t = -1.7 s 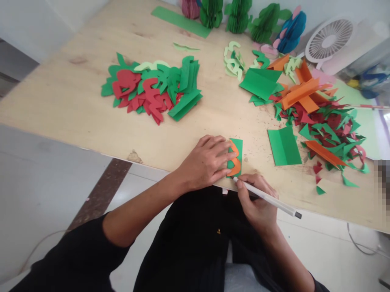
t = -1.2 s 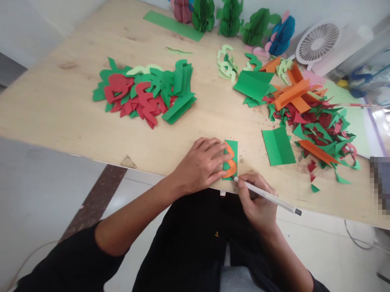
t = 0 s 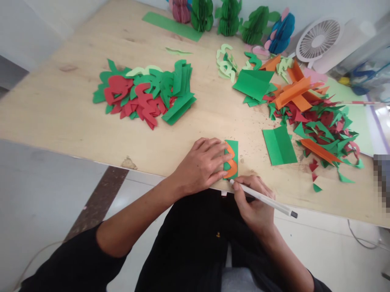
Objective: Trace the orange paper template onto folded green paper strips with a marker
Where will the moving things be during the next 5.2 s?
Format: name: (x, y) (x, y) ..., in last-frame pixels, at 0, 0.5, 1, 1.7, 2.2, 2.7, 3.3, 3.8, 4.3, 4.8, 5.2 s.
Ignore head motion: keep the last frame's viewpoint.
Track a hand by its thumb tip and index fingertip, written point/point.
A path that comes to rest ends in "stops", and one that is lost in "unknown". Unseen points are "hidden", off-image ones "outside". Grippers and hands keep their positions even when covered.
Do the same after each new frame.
white marker pen: (263, 198) (272, 196) (256, 208) (263, 205) (262, 205) (260, 208) stops
right hand: (238, 182)/(235, 186) (244, 180)/(242, 183) (240, 183)/(232, 175) (238, 184)/(234, 188) (236, 184)/(233, 188) (235, 186)/(231, 189) stops

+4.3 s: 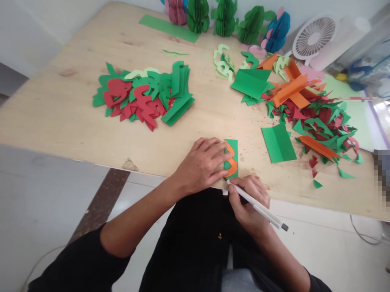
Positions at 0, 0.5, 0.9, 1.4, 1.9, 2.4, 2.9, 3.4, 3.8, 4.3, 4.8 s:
white marker pen: (257, 205) (261, 204) (260, 205) (262, 203) (267, 202) (269, 199) (263, 208) (251, 209) (251, 208) (269, 177) (267, 177)
right hand: (235, 185)/(229, 189) (238, 186)/(232, 189) (236, 185)/(231, 189) (240, 183)/(234, 187) (242, 181)/(238, 184) (245, 179)/(241, 182) (245, 182)/(239, 174) (240, 182)/(233, 173) (239, 182)/(233, 171) (243, 164)/(241, 164) (244, 164)/(240, 164)

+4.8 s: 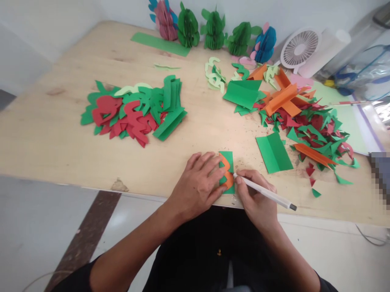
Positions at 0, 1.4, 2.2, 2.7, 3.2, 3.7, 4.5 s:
white marker pen: (264, 191) (270, 211) (258, 215) (255, 216) (255, 220) (261, 189) (249, 177)
left hand: (226, 184)/(225, 175) (225, 185)/(224, 176) (227, 185)/(225, 175) (219, 179)/(224, 170) (221, 186)/(223, 168) (220, 187)/(222, 168) (221, 186)/(222, 164)
right hand: (239, 177)/(236, 178) (242, 193)/(239, 195) (239, 192)/(232, 183) (238, 192)/(231, 184) (238, 193)/(230, 183) (234, 174)/(230, 169) (226, 165)/(223, 162)

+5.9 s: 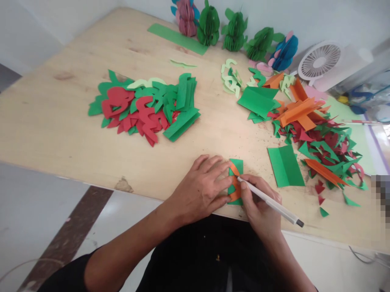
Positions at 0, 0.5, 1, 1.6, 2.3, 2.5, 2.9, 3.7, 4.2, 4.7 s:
white marker pen: (270, 201) (271, 192) (268, 189) (273, 189) (279, 204) (268, 233) (257, 234) stops
left hand: (230, 196)/(233, 181) (229, 196)/(232, 182) (230, 195)/(231, 181) (229, 196)/(232, 182) (229, 195)/(230, 183) (230, 196)/(232, 182) (230, 199)/(232, 184) (209, 258)/(209, 251) (191, 226)/(189, 233) (161, 245)/(172, 240)
right hand: (243, 182)/(239, 180) (240, 180)/(237, 179) (239, 180)/(235, 180) (244, 179)/(239, 179) (249, 182)/(244, 174) (247, 201)/(240, 189) (243, 205)/(237, 194) stops

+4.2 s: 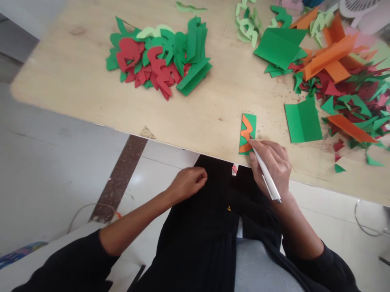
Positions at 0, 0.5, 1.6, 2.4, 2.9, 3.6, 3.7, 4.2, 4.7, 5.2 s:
white marker pen: (266, 173) (266, 174) (265, 174) (275, 159) (273, 159) (276, 164) (277, 164) (278, 165) stops
left hand: (204, 177)/(202, 182) (180, 178)/(189, 175) (224, 163)/(240, 150) (224, 161)/(243, 148) (224, 161)/(244, 148) (224, 161)/(241, 147) (224, 161)/(241, 148) stops
right hand: (252, 152)/(248, 143) (253, 152)/(247, 143) (254, 153)/(246, 141) (252, 143)/(247, 141) (250, 142)/(245, 140) (254, 145)/(249, 143) (255, 146)/(250, 144) stops

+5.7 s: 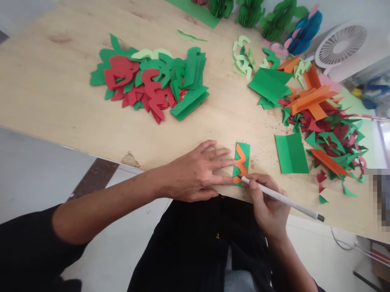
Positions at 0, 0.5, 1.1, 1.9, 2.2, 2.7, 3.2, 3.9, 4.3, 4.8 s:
white marker pen: (282, 198) (278, 193) (282, 192) (282, 196) (276, 204) (273, 206) (272, 200) (281, 209) (265, 206) (260, 204)
left hand: (217, 193)/(235, 181) (217, 193)/(235, 181) (216, 193)/(235, 181) (216, 194)/(237, 181) (217, 194)/(238, 181) (216, 193)/(237, 181) (216, 192)/(236, 181) (216, 194)/(236, 184) (235, 169)/(236, 164) (237, 164)/(237, 166)
right hand: (251, 181)/(247, 181) (248, 177)/(244, 183) (251, 177)/(248, 180) (253, 176)/(249, 181) (249, 178)/(246, 184) (249, 178)/(245, 184) (248, 174)/(243, 178) (260, 184)/(255, 175) (255, 184)/(251, 173) (256, 184)/(253, 174)

